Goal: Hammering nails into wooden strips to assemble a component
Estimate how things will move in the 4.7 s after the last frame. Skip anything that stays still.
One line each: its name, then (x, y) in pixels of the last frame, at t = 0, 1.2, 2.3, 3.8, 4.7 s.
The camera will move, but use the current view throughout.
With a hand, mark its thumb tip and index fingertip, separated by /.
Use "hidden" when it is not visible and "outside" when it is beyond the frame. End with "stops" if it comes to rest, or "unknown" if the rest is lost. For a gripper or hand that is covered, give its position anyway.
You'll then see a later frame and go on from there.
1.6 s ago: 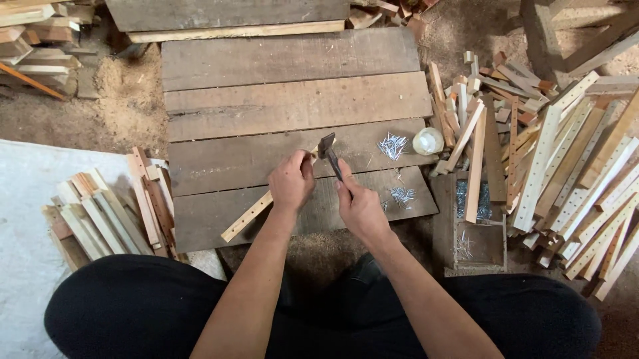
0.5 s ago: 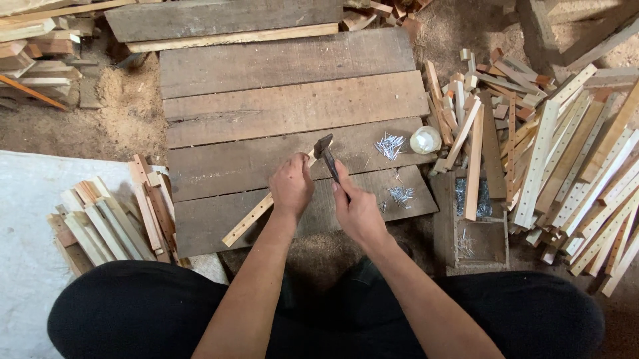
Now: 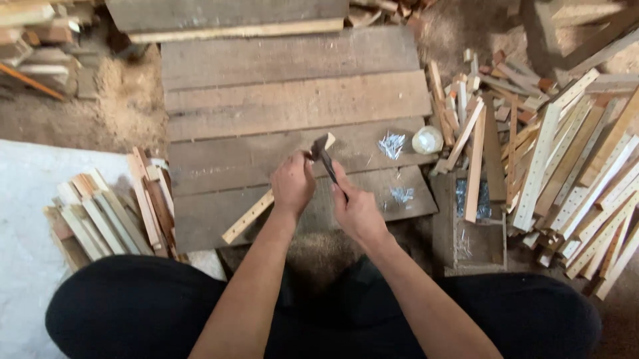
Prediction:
long wooden strip with drilled holes: (279, 189) (281, 191) (280, 191) (314, 192) (131, 184)
left hand: (308, 162)/(307, 164) (309, 169)/(308, 161) (306, 167)/(303, 156) (301, 159)/(316, 156) (163, 200)/(129, 204)
right hand: (336, 189)/(335, 164) (331, 193)/(330, 168) (329, 188)/(328, 163) (320, 186)/(318, 213) (192, 220)/(190, 219)

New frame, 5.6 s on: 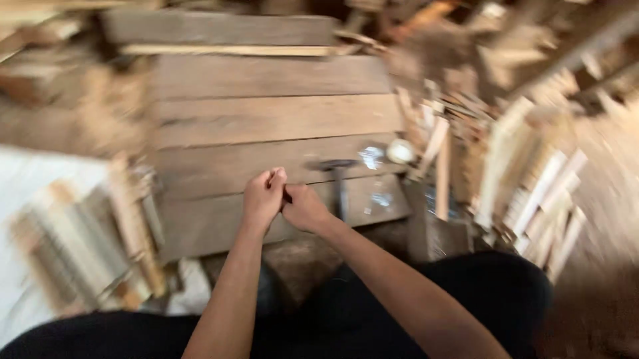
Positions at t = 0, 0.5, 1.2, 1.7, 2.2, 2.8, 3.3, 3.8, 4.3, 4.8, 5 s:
hammer: (340, 183) (340, 183) (340, 183) (340, 183) (340, 183) (340, 183) (340, 183) (340, 183) (340, 183) (371, 203) (375, 200)
short plain wooden strip: (432, 148) (432, 148) (453, 179) (396, 168) (344, 195) stops
left hand: (284, 175)/(281, 181) (452, 195)/(448, 190) (483, 197)/(475, 193) (435, 168)/(427, 173) (356, 189)/(349, 191) (415, 220)/(413, 215) (425, 226)/(422, 220) (389, 192)/(389, 189) (363, 188)/(364, 190) (349, 171)/(351, 170) (353, 169)/(353, 169)
right hand: (286, 204)/(280, 205) (459, 190)/(454, 187) (470, 191)/(471, 198) (418, 196)/(417, 198) (364, 214)/(360, 206) (446, 232)/(441, 235) (429, 228)/(424, 230) (395, 195)/(393, 187) (371, 191)/(374, 178) (366, 215)/(387, 214) (380, 204)/(385, 206)

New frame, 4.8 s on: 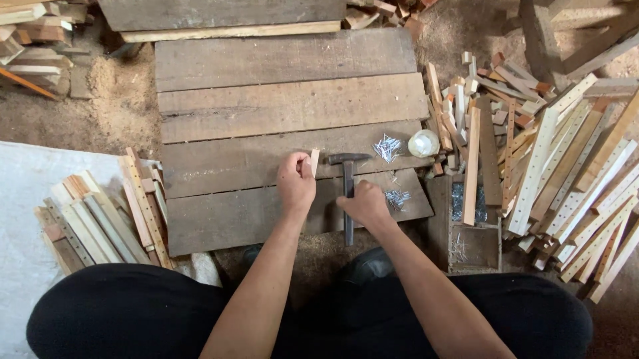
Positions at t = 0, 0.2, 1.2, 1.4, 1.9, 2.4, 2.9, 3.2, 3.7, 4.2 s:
hammer: (348, 181) (351, 178) (331, 158) (328, 159) (327, 162) (330, 158) (334, 156) (330, 157) (325, 162) (322, 162)
right hand: (337, 200)/(361, 195) (346, 191)/(355, 189) (339, 183)/(338, 159) (336, 184)/(332, 160) (335, 187)/(333, 162) (338, 181)/(337, 157) (338, 181)/(342, 155) (334, 181)/(337, 155) (334, 187)/(330, 156) (330, 187)/(330, 160)

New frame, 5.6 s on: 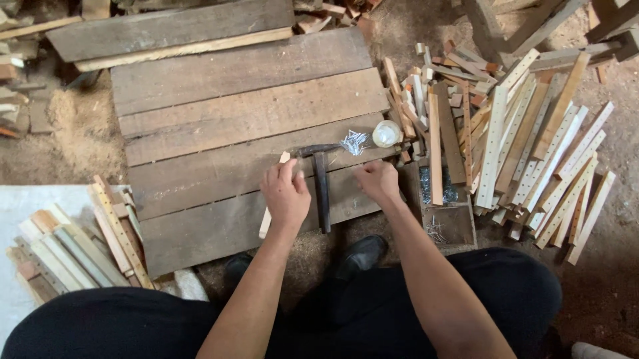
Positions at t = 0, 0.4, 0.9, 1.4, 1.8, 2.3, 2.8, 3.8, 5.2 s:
hammer: (321, 177) (321, 177) (321, 177) (321, 177) (321, 177) (321, 177) (321, 177) (321, 177) (299, 169)
left hand: (300, 175)/(296, 163) (307, 170)/(308, 165) (295, 174)/(296, 175) (315, 178)/(315, 176) (328, 185)/(330, 181) (325, 182)/(327, 179) (307, 169)/(311, 166) (281, 165)/(284, 164) (281, 166)/(284, 167)
right hand: (358, 171)/(357, 181) (317, 175)/(317, 173) (300, 174)/(296, 167) (354, 176)/(353, 166) (352, 154)/(360, 149) (357, 148)/(356, 148) (321, 158)/(316, 150) (308, 168)/(314, 158) (312, 191)/(318, 199)

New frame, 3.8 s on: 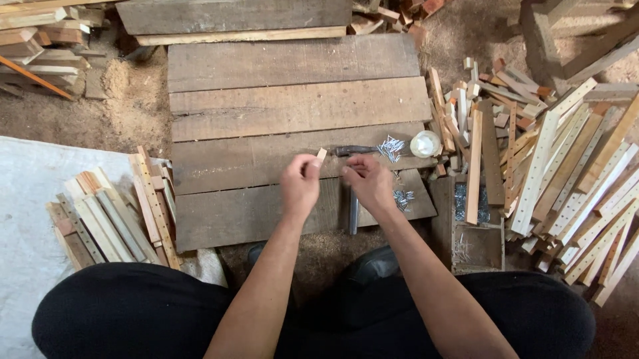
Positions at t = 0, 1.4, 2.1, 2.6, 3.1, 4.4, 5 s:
hammer: (353, 189) (336, 170) (334, 170) (343, 172) (329, 168) (360, 171) (363, 171)
left hand: (318, 163)/(321, 162) (315, 164)/(318, 165) (319, 166)/(316, 163) (316, 171)/(317, 166) (314, 170)/(314, 164) (297, 165)/(296, 160) (338, 181)/(347, 178)
right hand: (344, 170)/(350, 160) (345, 193)/(348, 201) (345, 192)/(348, 207) (349, 195)/(345, 207) (337, 190)/(345, 206) (360, 183)/(361, 180) (349, 186)/(362, 166)

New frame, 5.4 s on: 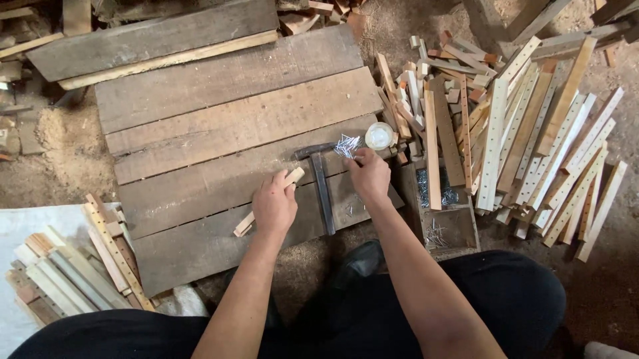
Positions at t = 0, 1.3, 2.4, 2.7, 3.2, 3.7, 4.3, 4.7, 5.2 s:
hammer: (321, 177) (321, 177) (321, 177) (318, 173) (307, 157) (288, 168) (288, 174) (289, 175) (294, 169)
short plain wooden strip: (270, 201) (261, 205) (256, 200) stops
left hand: (291, 188)/(286, 175) (288, 177)/(292, 180) (283, 174)/(282, 172) (276, 172)/(276, 169) (278, 172)/(278, 167) (276, 173)/(279, 168) (279, 178)/(272, 164) stops
right hand: (346, 161)/(356, 155) (295, 177)/(292, 172) (287, 174)/(290, 164) (310, 190)/(333, 182) (309, 181)/(314, 180) (298, 193)/(303, 199) (288, 198)/(301, 207) (292, 199)/(305, 207) (304, 190)/(315, 202)

